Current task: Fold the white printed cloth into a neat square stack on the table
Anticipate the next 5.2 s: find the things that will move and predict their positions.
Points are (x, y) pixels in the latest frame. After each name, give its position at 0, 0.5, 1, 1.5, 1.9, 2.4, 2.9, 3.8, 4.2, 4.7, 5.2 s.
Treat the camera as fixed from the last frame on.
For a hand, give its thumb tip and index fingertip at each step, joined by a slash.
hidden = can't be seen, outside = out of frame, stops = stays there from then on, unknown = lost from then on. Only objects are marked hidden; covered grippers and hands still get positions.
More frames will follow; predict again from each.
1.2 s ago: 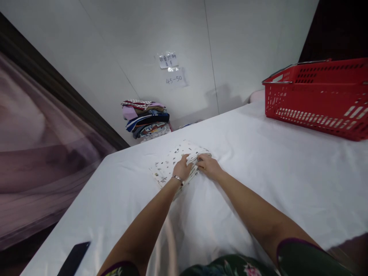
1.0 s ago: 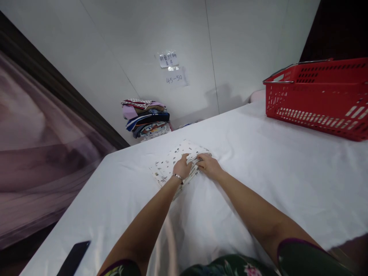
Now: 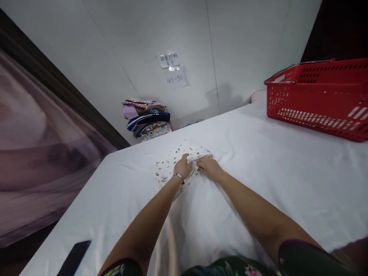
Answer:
left hand: (191, 163)/(188, 155) (191, 167)/(190, 156) (190, 167)/(190, 155) (189, 166)/(191, 160) (190, 166)/(192, 165) (192, 172)/(194, 167) (195, 167)/(194, 166) (196, 169)/(196, 168) (196, 170)/(197, 167) (197, 171)/(198, 168) (186, 165)/(184, 161)
right hand: (199, 168)/(196, 168) (200, 168)/(195, 164) (199, 167)/(196, 166) (198, 168)/(196, 167) (199, 168)/(195, 167) (199, 168)/(196, 168) (200, 165)/(197, 163) (207, 161)/(205, 160) (214, 156)/(210, 154) (206, 153)/(210, 152) (207, 158)/(210, 152)

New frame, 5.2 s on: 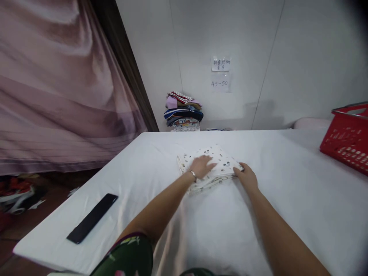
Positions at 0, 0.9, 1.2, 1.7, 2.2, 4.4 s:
white printed cloth: (209, 166) (205, 167) (201, 165) (202, 168) (202, 167) (206, 168)
left hand: (213, 166)/(211, 161) (201, 170)/(198, 161) (204, 181)/(202, 169) (204, 181)/(202, 169) (204, 181)/(202, 169) (188, 167)/(184, 169)
right hand: (236, 168)/(239, 163) (234, 165)/(239, 161) (216, 163)/(218, 153) (209, 156)/(211, 147) (208, 156)/(210, 150) (230, 164)/(232, 165)

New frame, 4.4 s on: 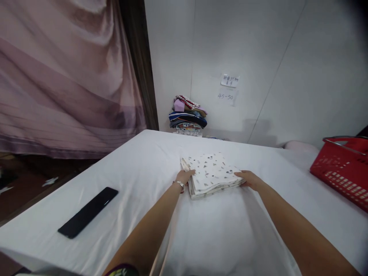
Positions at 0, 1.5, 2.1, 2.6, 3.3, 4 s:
white printed cloth: (210, 173) (222, 188) (219, 190) (220, 190) (218, 190) (221, 186)
left hand: (195, 171)/(189, 172) (188, 182)/(192, 178) (191, 184)/(194, 178) (190, 183)/(196, 180) (186, 183)/(193, 175) (204, 200)/(218, 199)
right hand: (234, 173)/(235, 174) (212, 213)/(204, 192) (205, 201)/(203, 192) (208, 195)/(206, 198) (219, 215)/(217, 196) (258, 177)/(259, 178)

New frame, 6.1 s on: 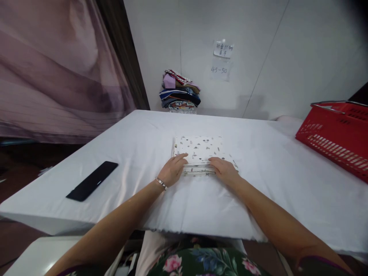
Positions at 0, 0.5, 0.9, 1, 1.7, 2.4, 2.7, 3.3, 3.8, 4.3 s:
left hand: (181, 166)/(188, 164) (186, 171)/(187, 170) (185, 168)/(185, 171) (185, 167)/(186, 169) (184, 168)/(188, 163) (180, 165)/(186, 164) (179, 162)/(186, 161) (182, 169)/(186, 165) (183, 161)/(186, 159) (182, 159)/(187, 156)

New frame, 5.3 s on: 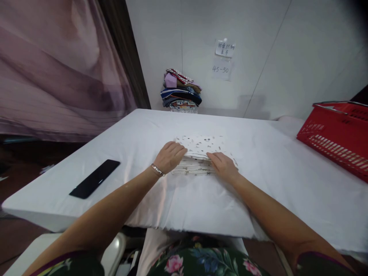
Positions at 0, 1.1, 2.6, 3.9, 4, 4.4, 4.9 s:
left hand: (180, 158)/(187, 157) (180, 166)/(183, 164) (178, 172)/(184, 164) (178, 163)/(183, 158) (178, 165)/(184, 159) (185, 170)/(190, 160) (189, 172)/(190, 160)
right hand: (213, 164)/(206, 158) (209, 168)/(206, 167) (211, 171)/(202, 164) (210, 168)/(205, 169) (209, 169)/(205, 170) (209, 169)/(206, 170) (209, 171)/(206, 173)

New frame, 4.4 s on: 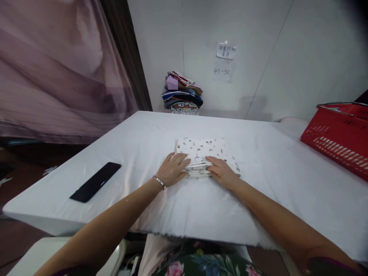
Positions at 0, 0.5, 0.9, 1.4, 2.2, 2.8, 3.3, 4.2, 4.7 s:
white printed cloth: (204, 156) (203, 156) (204, 156) (205, 157) (203, 157) (199, 160) (196, 159) (200, 156) (200, 156)
left hand: (186, 172)/(191, 162) (190, 174)/(191, 162) (194, 172)/(201, 164) (189, 170)/(198, 166) (189, 171)/(195, 167) (189, 172)/(194, 169) (188, 171)/(191, 170) (185, 169)/(192, 165) (184, 171)/(192, 166)
right hand: (211, 171)/(208, 172) (211, 173)/(208, 175) (211, 172)/(208, 174) (211, 173)/(207, 176) (210, 176)/(205, 178) (190, 150)/(189, 143) unknown

